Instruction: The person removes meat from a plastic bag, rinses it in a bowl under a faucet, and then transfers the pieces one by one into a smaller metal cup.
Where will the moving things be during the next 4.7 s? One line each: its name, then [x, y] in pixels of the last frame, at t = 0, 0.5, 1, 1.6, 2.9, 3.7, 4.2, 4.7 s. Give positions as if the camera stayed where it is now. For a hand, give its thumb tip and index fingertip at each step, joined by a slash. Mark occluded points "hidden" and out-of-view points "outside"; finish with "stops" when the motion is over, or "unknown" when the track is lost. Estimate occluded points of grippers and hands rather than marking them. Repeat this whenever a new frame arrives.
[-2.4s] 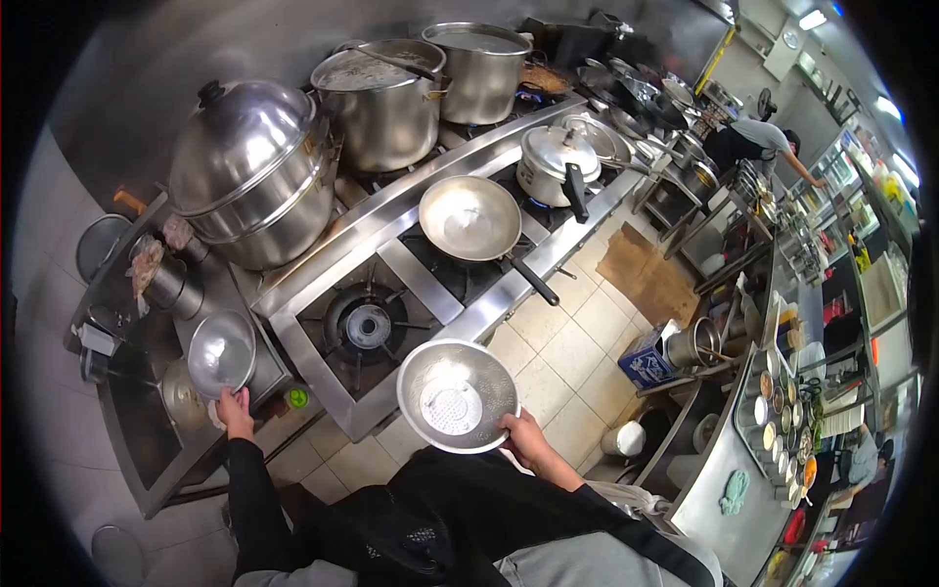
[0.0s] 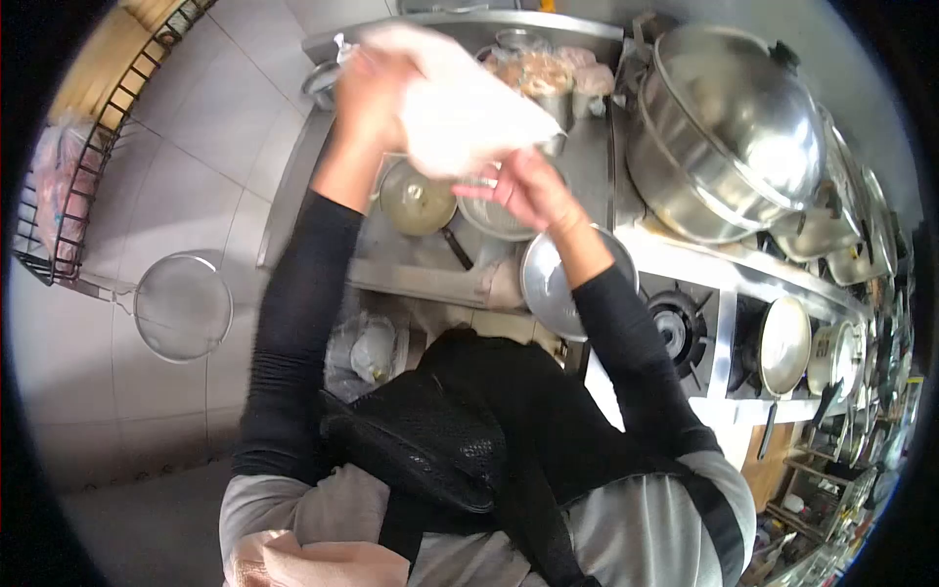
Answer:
clear plastic bag: [462, 110] [517, 171] [508, 177] [506, 178] [510, 183] [500, 174] [519, 172] [516, 190]
pile of raw meat pieces: [462, 125] [516, 189] [505, 186] [503, 199] [500, 196] [492, 175] [517, 178] [515, 195]
left hand: [409, 60]/[404, 54] [512, 162]/[509, 163] [505, 141]/[519, 148] [510, 174]/[504, 169] [515, 167]/[516, 160] [486, 132]/[488, 128] [492, 124]/[498, 122] [509, 156]/[509, 153]
right hand: [516, 143]/[481, 126] [521, 147]/[526, 137] [508, 180]/[530, 162] [530, 156]/[520, 165] [548, 145]/[530, 155] [517, 140]/[513, 158] [536, 187]/[543, 187] [542, 149]/[548, 161]

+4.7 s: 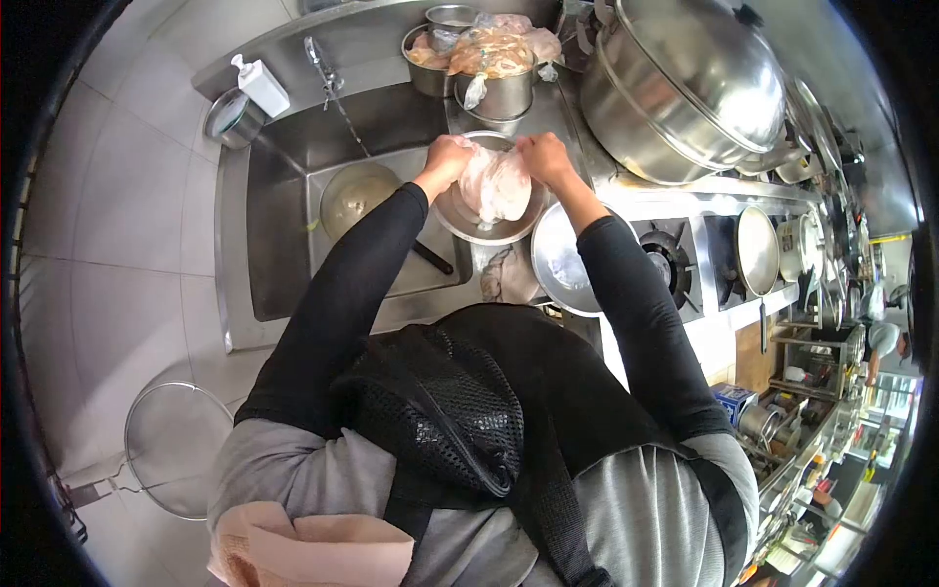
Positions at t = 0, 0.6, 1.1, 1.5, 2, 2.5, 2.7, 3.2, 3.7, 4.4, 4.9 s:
perforated steel colander bowl: [489, 189] [489, 189] [489, 189] [489, 189] [489, 189] [489, 189] [489, 189] [481, 193] [442, 185] [367, 125] [327, 126]
clear plastic bag: [494, 182] [489, 187] [492, 165] [492, 157] [480, 137] [484, 128] [469, 115] [305, 396] hidden hidden hidden
pile of raw meat pieces: [496, 188] [489, 191] [486, 187] [488, 182] [483, 183] [492, 193] [492, 193] [476, 189] [442, 186] [377, 130] [335, 139]
left hand: [474, 146]/[471, 143] [484, 168]/[481, 162] [492, 115]/[493, 118] [501, 141]/[498, 141] [478, 115]/[488, 114] [487, 99]/[481, 99] [466, 78]/[463, 72] [265, 370]/[283, 367] [295, 179]/[276, 174] [331, 136]/[341, 141] [319, 158]/[315, 146]
right hand: [519, 134]/[524, 144] [519, 96]/[521, 112] [505, 124]/[511, 129] [481, 107]/[481, 97] [502, 112]/[507, 115] [503, 103]/[503, 95] [521, 118]/[519, 107] [522, 177]/[518, 172] [494, 176]/[494, 178] [416, 134]/[413, 140] [330, 143]/[329, 129]

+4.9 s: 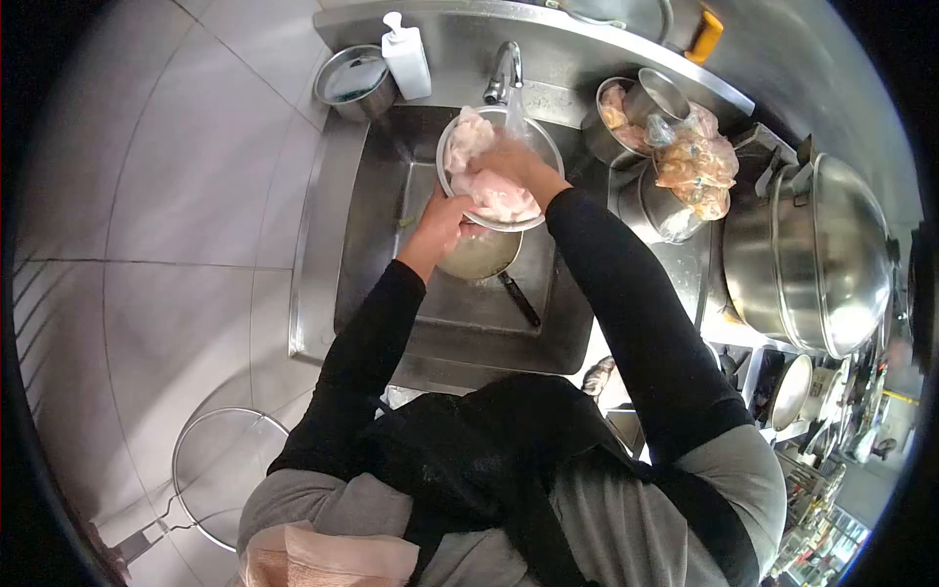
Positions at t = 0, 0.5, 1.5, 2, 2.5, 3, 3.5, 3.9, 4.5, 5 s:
perforated steel colander bowl: [499, 169] [518, 193] [507, 181] [503, 188] [516, 194] [487, 177] [509, 182] [502, 172] [504, 173] [499, 164]
pile of raw meat pieces: [491, 176] [510, 205] [499, 187] [498, 193] [512, 210] [487, 181] [510, 189] [503, 181] [500, 182] [499, 170]
left hand: [474, 200]/[465, 174] [489, 214]/[491, 204] [488, 215]/[481, 189] [479, 220]/[483, 212] [482, 216]/[487, 208] [459, 206]/[460, 193] [476, 213]/[475, 190] [476, 204]/[470, 182] [476, 208]/[473, 186] [470, 201]/[470, 184]
right hand: [476, 168]/[476, 148] [488, 200]/[483, 166] [503, 167]/[500, 158] [514, 168]/[508, 148] [494, 203]/[479, 168] [492, 135]/[481, 127] [487, 148]/[484, 134] [488, 138]/[488, 122] [508, 175]/[494, 167] [503, 126]/[478, 112]

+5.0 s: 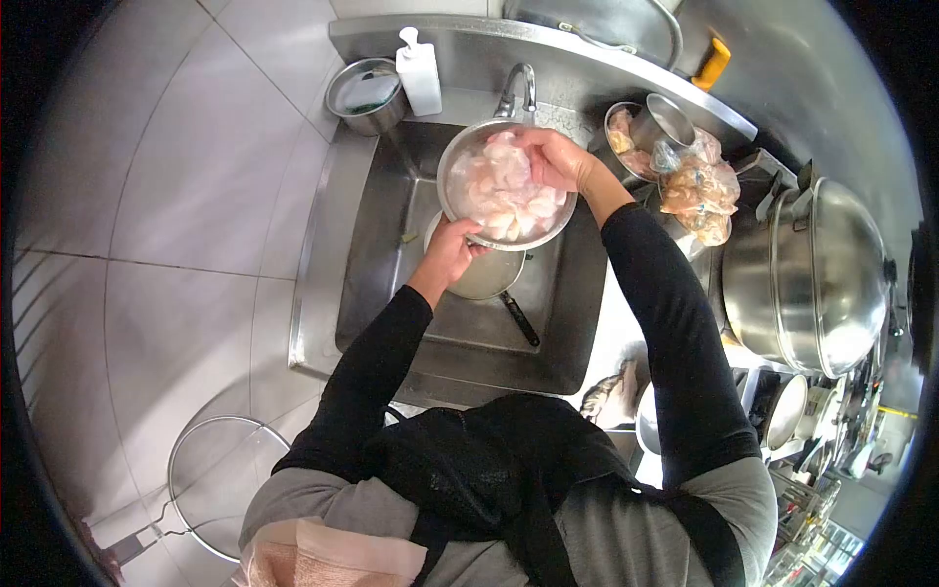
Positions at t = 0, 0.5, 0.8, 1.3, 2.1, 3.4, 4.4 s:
perforated steel colander bowl: [506, 185] [521, 190] [520, 198] [518, 194] [513, 199] [469, 239] [382, 263]
steel mixing bowl: [650, 420] [650, 420] [650, 420] [650, 420] [650, 420] [669, 400] [516, 230]
pile of raw meat pieces: [506, 191] [518, 207] [518, 208] [518, 203] [504, 197] [469, 239] [382, 263]
left hand: [477, 221]/[477, 203] [491, 225]/[485, 197] [492, 229]/[486, 203] [488, 227]/[481, 200] [483, 236]/[488, 231] [447, 276]/[452, 262] [395, 323]/[400, 306]
right hand: [515, 149]/[490, 133] [492, 190]/[464, 176] [504, 206]/[473, 196] [512, 172]/[498, 164] [509, 198]/[514, 174] [694, 434]/[695, 437] [516, 197]/[523, 197]

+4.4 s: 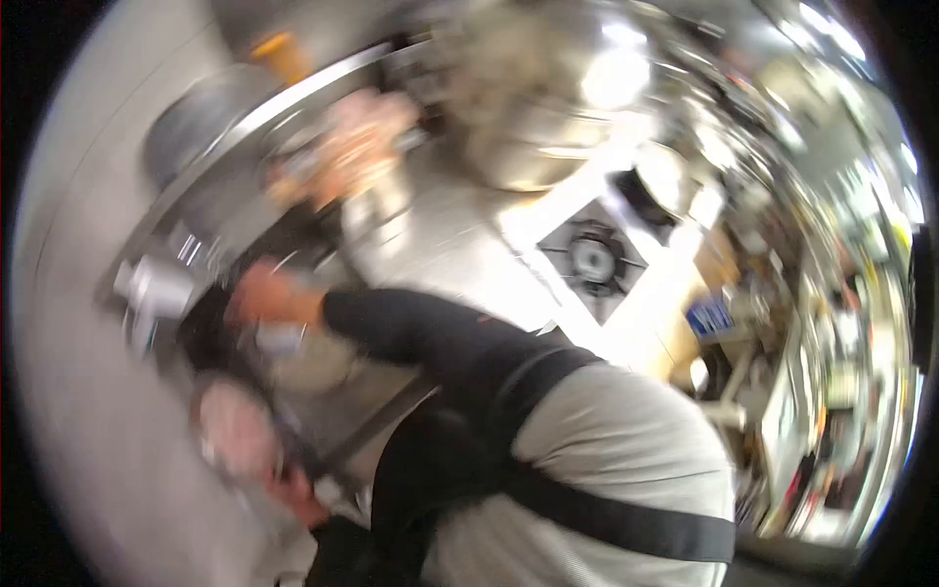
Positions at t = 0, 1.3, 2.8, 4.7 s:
perforated steel colander bowl: [238, 429] [331, 328] [299, 358] [473, 281]
steel mixing bowl: [286, 320] [470, 271] [470, 271] hidden
pile of raw meat pieces: [238, 429] [329, 341] [300, 358] [468, 283]
left hand: [284, 456]/[276, 443] [341, 382]/[346, 367] [309, 401]/[308, 385] [218, 252]/[214, 254]
right hand: [254, 306]/[260, 300] [323, 332]/[314, 328] [409, 224]/[412, 216] [592, 263]/[594, 257]

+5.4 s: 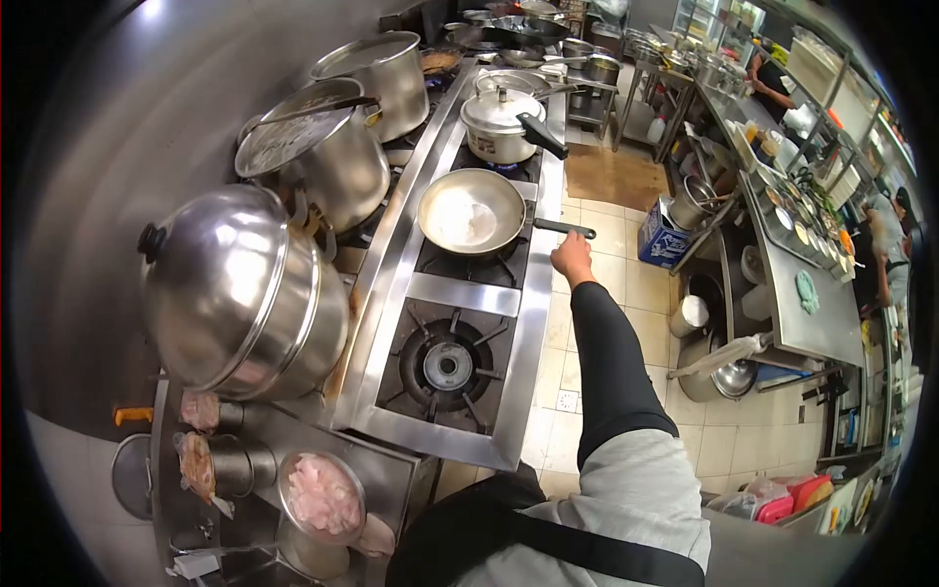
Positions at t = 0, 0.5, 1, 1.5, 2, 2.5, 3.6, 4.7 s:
small metal cup: hidden hidden [298, 570] [284, 584] [303, 581] [281, 572] [328, 580] [284, 581]
frying pan with black handle: [471, 213] [451, 280] [431, 355] [416, 381] stops
handful of pale meat pieces: hidden hidden [295, 571] [285, 585] [277, 581] [268, 576] [410, 379] hidden

